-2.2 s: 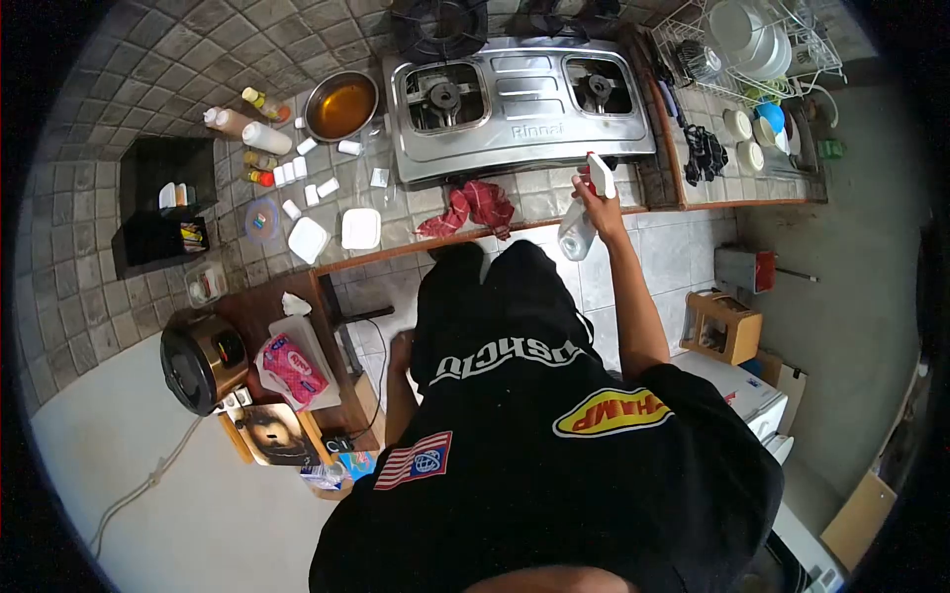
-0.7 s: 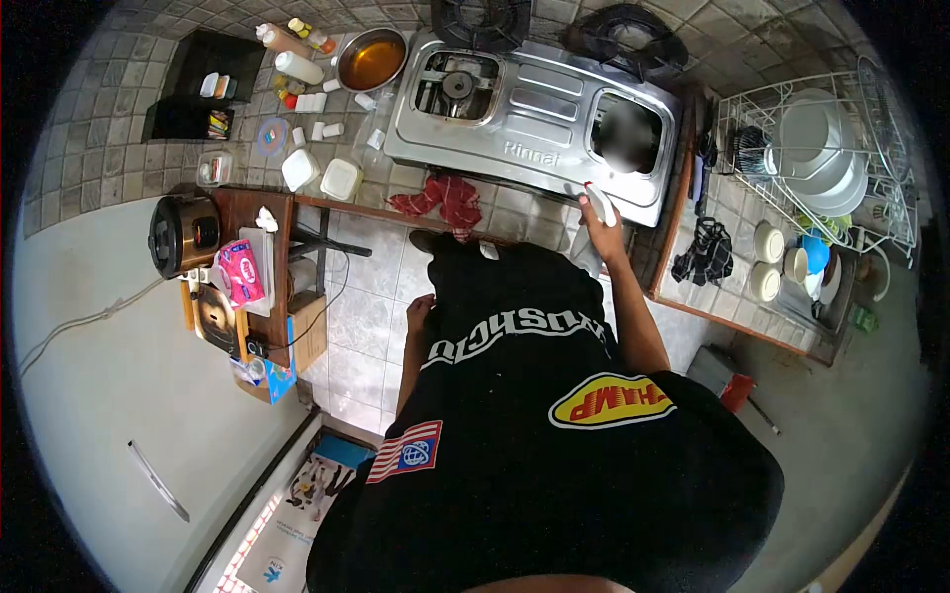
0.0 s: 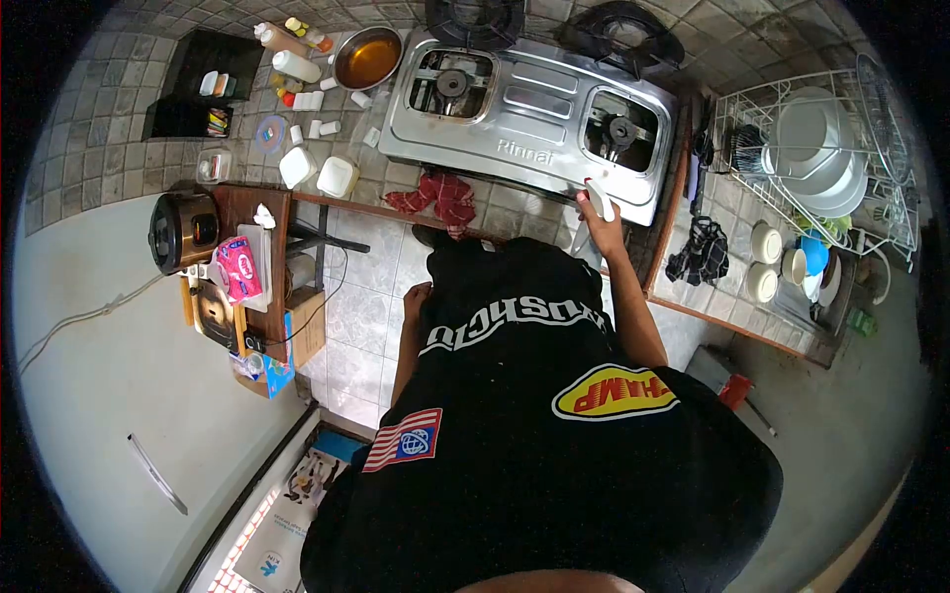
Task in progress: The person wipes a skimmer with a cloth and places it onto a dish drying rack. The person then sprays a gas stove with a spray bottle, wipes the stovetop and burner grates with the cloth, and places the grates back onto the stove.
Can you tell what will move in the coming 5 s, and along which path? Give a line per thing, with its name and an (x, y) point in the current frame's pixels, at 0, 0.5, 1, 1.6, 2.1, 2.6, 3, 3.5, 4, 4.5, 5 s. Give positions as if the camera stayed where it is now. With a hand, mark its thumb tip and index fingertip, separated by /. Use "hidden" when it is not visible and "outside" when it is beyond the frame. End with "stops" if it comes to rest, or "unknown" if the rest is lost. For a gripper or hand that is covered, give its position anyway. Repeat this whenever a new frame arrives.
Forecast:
clear spray bottle with white and red trigger: (591, 234) (595, 236) (610, 253) (618, 261) (613, 257) (616, 266) (611, 268) (609, 259) (624, 271) (614, 268) (564, 248)
left hand: (428, 283)/(431, 279) (425, 282)/(429, 279) (417, 275)/(423, 271) (416, 265)/(421, 262) (415, 264)/(419, 261) (411, 257)/(416, 256) (412, 265)/(417, 262) (415, 266)/(420, 265) (419, 261)/(424, 261) (397, 239)/(403, 239) (359, 234)/(362, 239)
right hand: (579, 197)/(581, 190) (587, 206)/(589, 201) (619, 226)/(626, 219) (639, 232)/(649, 229) (634, 227)/(643, 225) (637, 237)/(639, 241) (628, 236)/(637, 236) (626, 224)/(638, 219) (631, 249)/(649, 236) (652, 253)/(661, 249) (614, 230)/(616, 231)

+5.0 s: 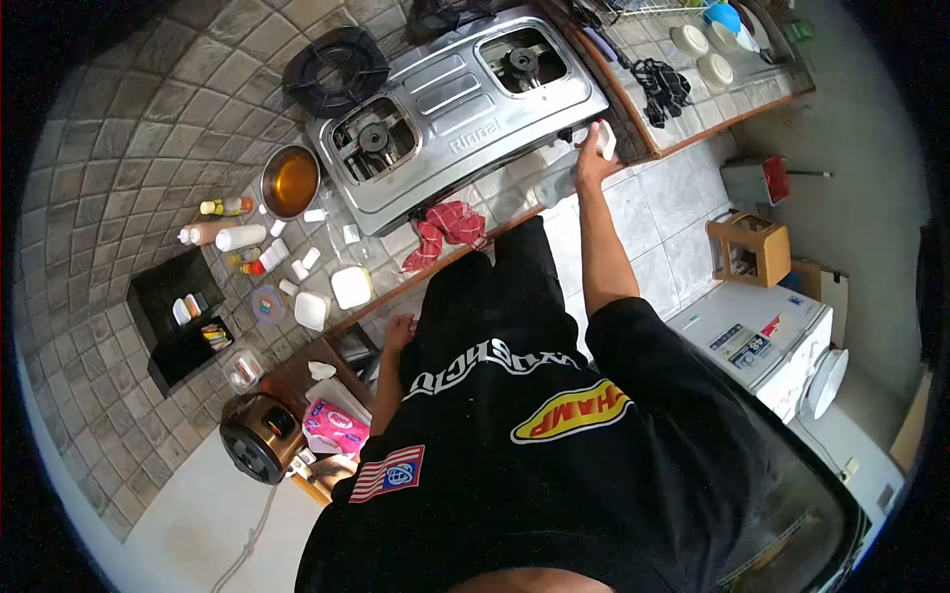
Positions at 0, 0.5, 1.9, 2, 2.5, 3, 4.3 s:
clear spray bottle with white and red trigger: (573, 170) (556, 172) (505, 123) (500, 119) (483, 123) (455, 93) (497, 154)
left hand: (409, 312)/(414, 315) (405, 319)/(411, 320) (526, 132)/(492, 103) (514, 130)/(481, 106) (494, 101)/(441, 110) (468, 81)/(426, 85) (498, 119)/(483, 115)
right hand: (593, 123)/(593, 124) (574, 123)/(572, 124) (474, 96)/(480, 85) (468, 98)/(473, 83) (439, 89)/(442, 91) (424, 73)/(432, 71) (479, 104)/(487, 106)

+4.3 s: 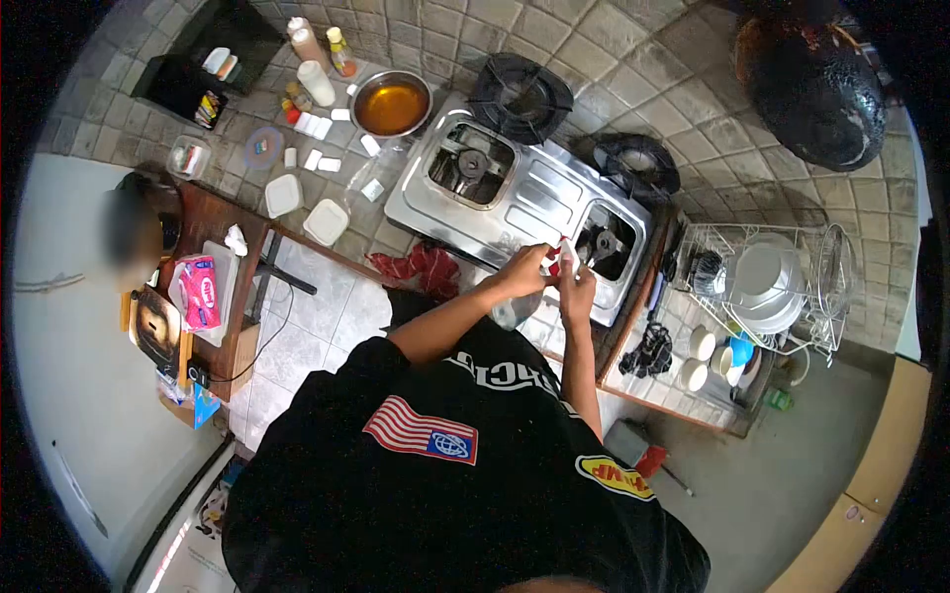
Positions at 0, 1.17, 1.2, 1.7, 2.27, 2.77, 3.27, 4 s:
clear spray bottle with white and red trigger: (531, 292) (416, 338) (412, 341) (400, 356) (422, 279) (432, 254) (433, 271) (480, 259)
left hand: (560, 276)/(556, 262) (325, 418)/(320, 411) (322, 425)/(319, 421) (323, 454)/(327, 449) (311, 421)/(314, 414) (322, 382)/(329, 381) (317, 384)/(326, 382) (321, 391)/(327, 388)
right hand: (565, 257)/(564, 259) (413, 307)/(427, 285) (408, 312)/(425, 289) (386, 315)/(401, 297) (404, 231)/(414, 216) (414, 212)/(420, 207) (415, 231)/(421, 227) (494, 229)/(493, 221)

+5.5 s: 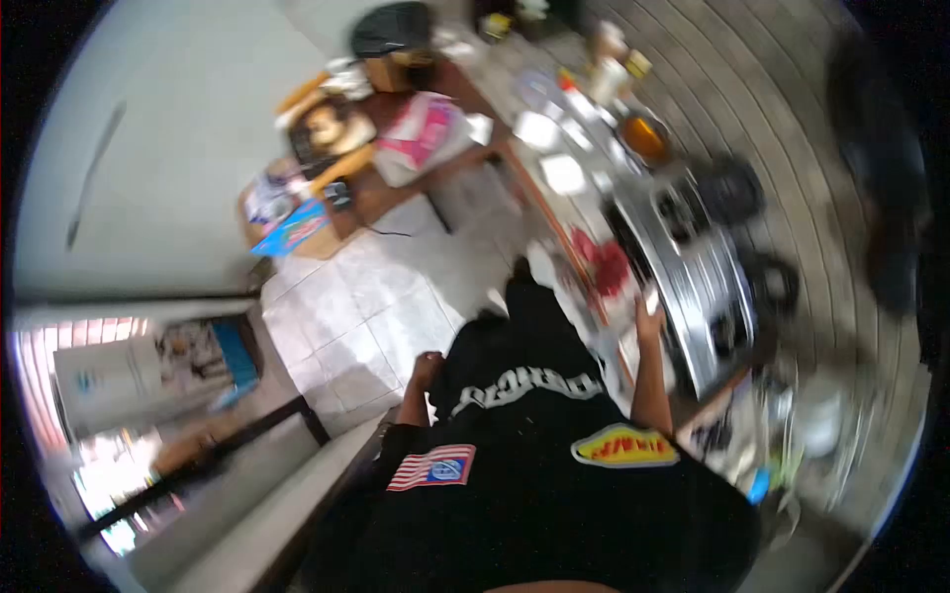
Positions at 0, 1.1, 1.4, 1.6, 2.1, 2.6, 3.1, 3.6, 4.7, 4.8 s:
clear spray bottle with white and red trigger: (634, 335) (581, 268) (580, 274) (580, 278) (605, 284) (660, 293) (676, 299) (698, 303) stops
left hand: (441, 356)/(442, 364) (566, 310)/(552, 257) (567, 311)/(558, 270) (567, 313)/(559, 274) (575, 304)/(570, 273) (608, 278)/(598, 254) (628, 265)/(616, 247) (614, 264)/(603, 249) (572, 256)/(563, 246) (570, 258)/(561, 247)
right hand: (637, 294)/(648, 288) (619, 229)/(605, 225) (621, 230)/(595, 227) (624, 235)/(598, 231) (650, 252)/(639, 252) (693, 270)/(685, 275) (706, 280)/(696, 282) (729, 290)/(724, 288) (733, 279)/(736, 281) (733, 281)/(735, 284)

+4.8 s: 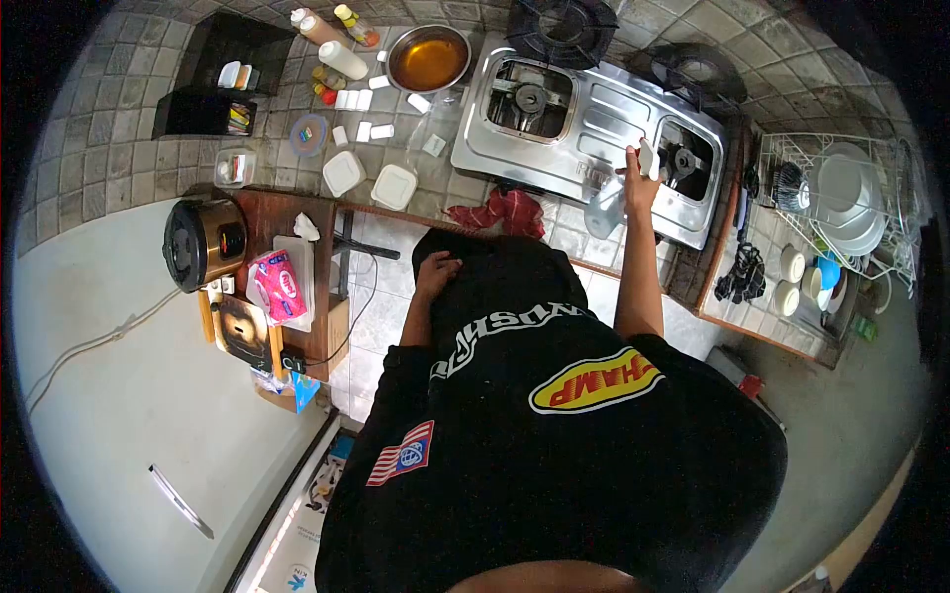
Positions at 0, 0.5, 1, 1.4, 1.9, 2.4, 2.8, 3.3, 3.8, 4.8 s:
clear spray bottle with white and red trigger: (615, 200) (612, 201) (564, 218) (553, 213) (489, 194) (381, 162) (366, 163) (357, 163) (376, 144) (383, 145)
red checked cloth: (506, 211) (506, 211) (506, 211) (506, 211) (506, 211) (506, 211) (506, 211) (505, 213) (555, 201) (648, 198)
left hand: (458, 262)/(448, 251) (460, 261)/(450, 252) (456, 263)/(447, 252) (454, 250)/(443, 239) (444, 169)/(453, 177) (345, 139)/(348, 131) (356, 143)/(357, 135) (365, 145)/(368, 128) (430, 149)/(432, 117) (576, 169)/(572, 163)
right hand: (631, 147)/(640, 139) (622, 150)/(630, 142) (527, 175)/(536, 175) (512, 172)/(526, 170) (434, 211)/(427, 159) (482, 199)/(502, 183) (505, 290)/(509, 292) (502, 214)/(535, 218) (549, 210)/(570, 212) (643, 191)/(661, 199)

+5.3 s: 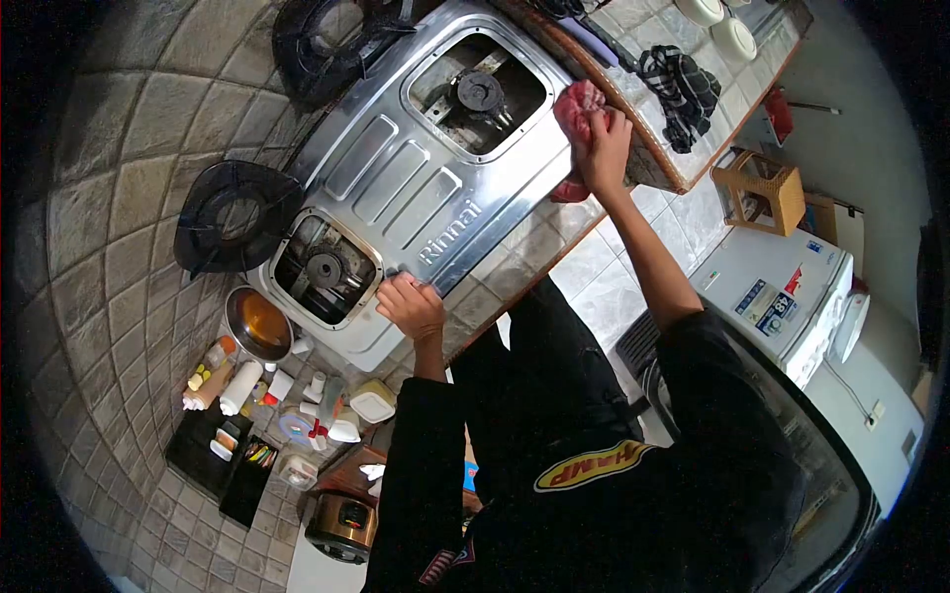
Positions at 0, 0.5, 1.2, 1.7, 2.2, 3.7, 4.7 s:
red checked cloth: (580, 126) (433, 244) (421, 243) (577, 124) (467, 224) (469, 27) (457, 39)
right hand: (577, 132)/(589, 114) (448, 257)/(444, 243) (434, 252)/(429, 233) (563, 126)/(581, 105) (473, 271)/(466, 249) (450, 36)/(443, 8) (440, 41)/(433, 20)

